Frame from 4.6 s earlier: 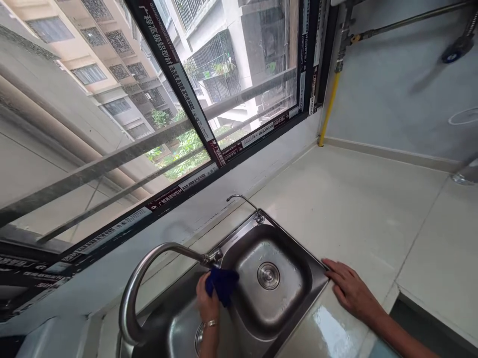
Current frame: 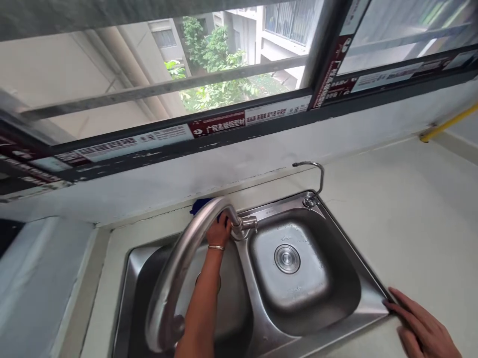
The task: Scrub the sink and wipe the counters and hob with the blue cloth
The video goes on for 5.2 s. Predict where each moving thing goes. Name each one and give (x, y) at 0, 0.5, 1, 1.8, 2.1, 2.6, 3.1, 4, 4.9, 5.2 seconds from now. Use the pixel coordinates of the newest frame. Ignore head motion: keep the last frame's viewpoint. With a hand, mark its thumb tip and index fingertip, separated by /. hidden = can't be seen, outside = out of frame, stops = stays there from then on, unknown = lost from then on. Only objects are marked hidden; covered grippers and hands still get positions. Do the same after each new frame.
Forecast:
blue cloth: (203, 208) (150, 234) (112, 272) outside outside (345, 353) (421, 303) (359, 229) (373, 273) (350, 235)
left hand: (227, 221)/(224, 213) (166, 243)/(164, 233) (128, 285)/(137, 268) outside outside outside/(359, 347) (452, 349)/(452, 325) (373, 248)/(372, 234) (384, 281)/(375, 263) (358, 238)/(346, 225)

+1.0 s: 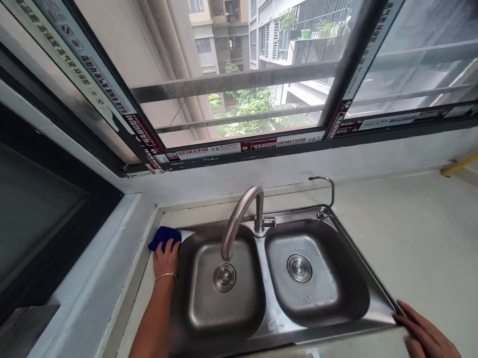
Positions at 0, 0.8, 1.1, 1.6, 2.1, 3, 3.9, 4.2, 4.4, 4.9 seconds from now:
blue cloth: (164, 240) outside outside (350, 344) (434, 319) (371, 241) (384, 284) (362, 246) (349, 227) (356, 236)
left hand: (173, 252)/(178, 243) outside/(163, 343) outside outside/(365, 344) outside/(469, 348) (384, 260)/(385, 248) (395, 293)/(387, 276) (370, 249)/(359, 238) (356, 226)/(346, 219) (364, 242)/(360, 234)
right hand: (405, 336)/(392, 318) (408, 337)/(392, 320) (407, 335)/(392, 319) (412, 331)/(395, 313) outside outside outside stops

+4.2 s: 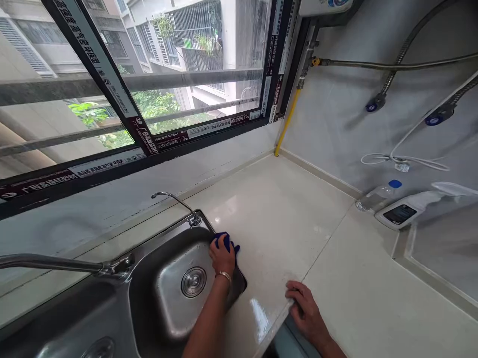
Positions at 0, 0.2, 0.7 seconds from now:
blue cloth: (225, 244) (216, 230) (220, 237)
left hand: (228, 244)/(224, 236) (219, 228)/(214, 223) (224, 239)/(224, 232)

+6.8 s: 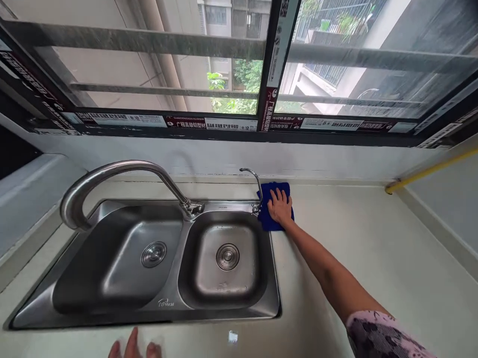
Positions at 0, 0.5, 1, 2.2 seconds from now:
blue cloth: (275, 205) (275, 207) (282, 260) (234, 357)
right hand: (271, 201)/(271, 191) (271, 206)/(266, 195) (276, 257)/(268, 249) (227, 347)/(216, 321)

